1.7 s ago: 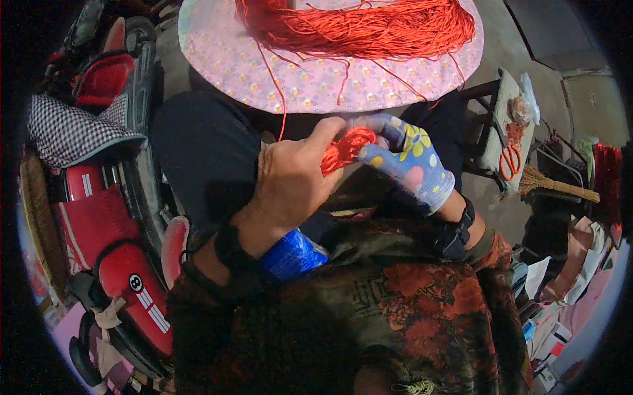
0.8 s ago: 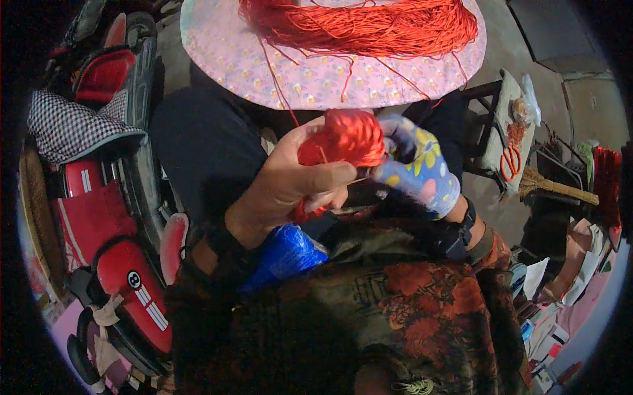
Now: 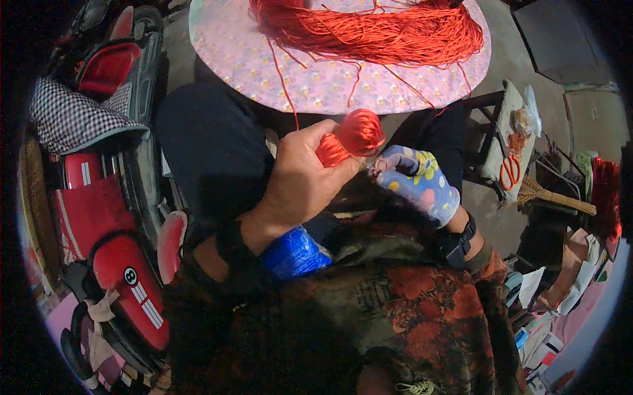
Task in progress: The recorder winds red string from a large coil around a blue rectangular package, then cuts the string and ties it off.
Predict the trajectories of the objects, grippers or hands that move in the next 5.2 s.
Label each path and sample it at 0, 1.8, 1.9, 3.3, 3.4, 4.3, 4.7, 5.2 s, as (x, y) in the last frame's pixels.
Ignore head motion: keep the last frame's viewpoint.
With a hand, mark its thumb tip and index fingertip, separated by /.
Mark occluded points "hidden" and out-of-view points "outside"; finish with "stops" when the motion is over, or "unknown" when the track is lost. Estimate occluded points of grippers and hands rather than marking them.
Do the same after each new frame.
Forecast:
small red string bundle: (346, 141) (356, 155) (354, 154) (340, 141) (342, 141) (345, 143) (348, 159) (360, 180)
thin rubber band: (364, 165) hidden hidden (364, 152) (362, 153) (377, 156) hidden hidden
left hand: (364, 162)/(361, 139) (365, 171)/(358, 171) (366, 165)/(359, 170) (355, 133)/(357, 147) (351, 129)/(360, 145) (362, 138)/(368, 150) (369, 165)/(360, 163) (363, 186)/(361, 164)
right hand: (380, 177)/(377, 165) (381, 173)/(385, 164) (379, 182)/(385, 172) (375, 180)/(379, 156) (374, 184)/(372, 173) (399, 139)/(392, 133) (388, 172)/(389, 139) (387, 226)/(408, 114)

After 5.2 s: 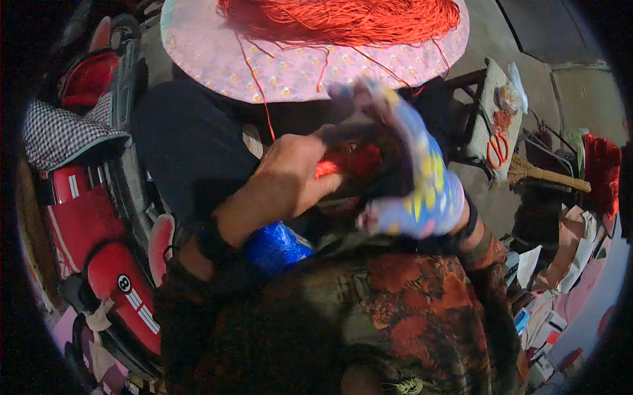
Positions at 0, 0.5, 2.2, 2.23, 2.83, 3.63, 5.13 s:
small red string bundle: (334, 165) (285, 138) (212, 147) (213, 147) (246, 163) (267, 180) (172, 163)
orange-handled scissors: (496, 142) (496, 142) (351, 180) (349, 180) (348, 158) (345, 180) (494, 147)
left hand: (339, 171)/(334, 148) (304, 129)/(309, 121) (179, 112)/(216, 122) (180, 112)/(218, 121) (255, 125)/(273, 94) (313, 172)/(295, 169) (132, 133)/(149, 133)
right hand: (359, 210)/(370, 89) (416, 132)/(418, 118) (386, 203)/(343, 194) (382, 203)/(339, 192) (364, 169)/(334, 191) (382, 176)/(371, 222) (346, 164)/(332, 151)

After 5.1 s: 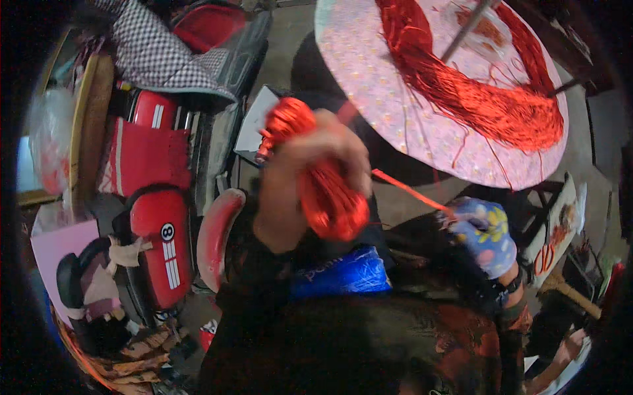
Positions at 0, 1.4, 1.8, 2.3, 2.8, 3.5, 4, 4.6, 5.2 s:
small red string bundle: (316, 173) (284, 170) (284, 170) hidden hidden hidden hidden hidden hidden
blue rectangular package: (341, 274) (341, 274) (347, 272) (385, 273) (390, 274) (395, 271) (361, 197) (375, 200) (359, 168)
large red string coil: (475, 101) (475, 101) (475, 101) (475, 101) (475, 101) (475, 101) (475, 101) (487, 106) (486, 107)
round pink turntable with pegs: (445, 84) (445, 84) (445, 84) (445, 84) (445, 84) (445, 84) (445, 84) (456, 84) (461, 76)
left hand: (318, 135)/(336, 146) (286, 297)/(285, 265) (333, 303)/(313, 261) (360, 299)/(357, 249) (377, 285)/(380, 248) (381, 289)/(385, 244) (358, 256)/(350, 194) (365, 232)/(353, 189) (342, 201)/(339, 171)
right hand: (453, 237)/(449, 223) (413, 281)/(407, 272) (410, 274)/(408, 266) (404, 251)/(401, 244) (417, 266)/(422, 251) (425, 253)/(424, 236) (429, 285)/(427, 278) (423, 283)/(426, 273) (431, 270)/(430, 263)

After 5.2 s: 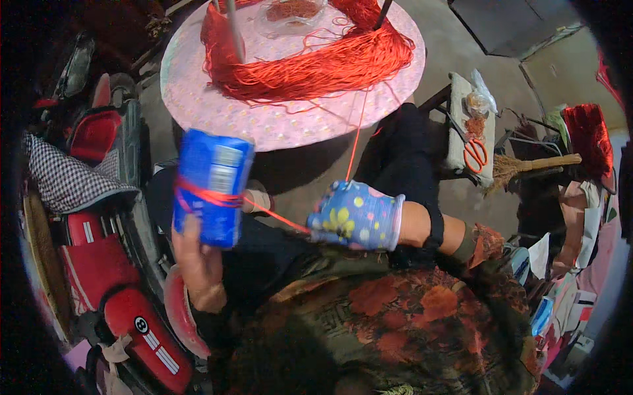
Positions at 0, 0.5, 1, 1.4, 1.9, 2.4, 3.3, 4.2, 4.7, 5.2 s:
blue rectangular package: (213, 188) (233, 221) (295, 255) (242, 173) (214, 176) (233, 190) (304, 254) (272, 204) (246, 184) (241, 186)
large red string coil: (312, 71) (301, 73) (290, 84) (287, 86) (280, 89) (275, 76) (292, 65) (292, 80) (285, 85) (281, 90)
round pink turntable with pegs: (294, 61) (297, 56) (291, 58) (294, 62) (288, 68) (284, 67) (283, 63) (281, 65) (279, 68) (278, 73)
left hand: (200, 218)/(199, 198) (175, 236)/(209, 208) (268, 267)/(274, 230) (217, 199)/(214, 180) (188, 208)/(191, 176) (178, 229)/(208, 191) (269, 260)/(274, 219) (261, 220)/(252, 196) (219, 209)/(222, 187) (211, 217)/(218, 184)
right hand: (331, 234)/(324, 229) (316, 177)/(312, 166) (319, 197)/(313, 181) (324, 223)/(327, 214) (324, 207)/(324, 201) (319, 209)/(319, 207) (311, 185)/(307, 179) (317, 228)/(317, 216) (319, 239)/(313, 230) (326, 216)/(322, 212)

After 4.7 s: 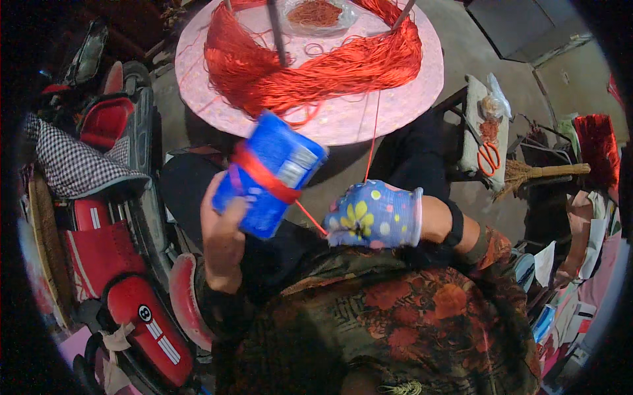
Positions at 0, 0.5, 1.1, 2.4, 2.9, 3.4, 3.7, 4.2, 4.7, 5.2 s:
blue rectangular package: (269, 175) (264, 177) (259, 163) (324, 239) (306, 208) (290, 184) (320, 246) (325, 220) (305, 187) (301, 208)
large red string coil: (309, 79) (303, 84) (300, 85) (318, 56) (323, 72) (317, 76) (317, 82) (310, 85) (306, 88) (307, 95)
round pink turntable with pegs: (310, 59) (306, 65) (310, 63) (314, 56) (309, 84) (312, 72) (310, 70) (308, 89) stops
left hand: (241, 199)/(243, 177) (233, 206)/(239, 174) (228, 189)/(246, 164) (295, 250)/(298, 213) (304, 222)/(293, 194) (274, 203)/(268, 178) (280, 241)/(299, 204) (311, 234)/(308, 200) (295, 198)/(285, 178) (248, 211)/(270, 173)
right hand: (341, 233)/(334, 224) (347, 211)/(343, 207) (346, 207)/(341, 201) (338, 199)/(337, 191) (346, 221)/(347, 209) (353, 235)/(350, 228) (347, 195)/(343, 192) (342, 189)/(344, 179) (363, 214)/(357, 208) (364, 148)/(358, 151)

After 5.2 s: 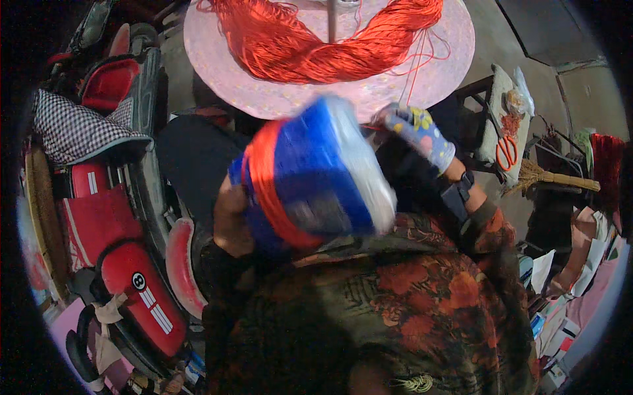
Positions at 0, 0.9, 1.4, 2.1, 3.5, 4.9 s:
blue rectangular package: (312, 178) (314, 160) (303, 140) (312, 156) (333, 227) (276, 146)
large red string coil: (326, 57) (319, 41) (333, 22) (355, 25) (324, 38) (331, 27)
round pink turntable with pegs: (329, 51) (327, 53) (328, 44) (338, 25) (335, 20) (341, 17)
left hand: (252, 177)/(280, 136) (304, 171)/(293, 148) (287, 155)/(278, 134) (302, 174)/(289, 148) (296, 209)/(310, 169) (227, 180)/(256, 139)
right hand: (383, 120)/(376, 123) (361, 190)/(361, 179) (366, 206)/(371, 193) (366, 198)/(365, 188) (368, 142)/(360, 137) (373, 175)/(366, 168)

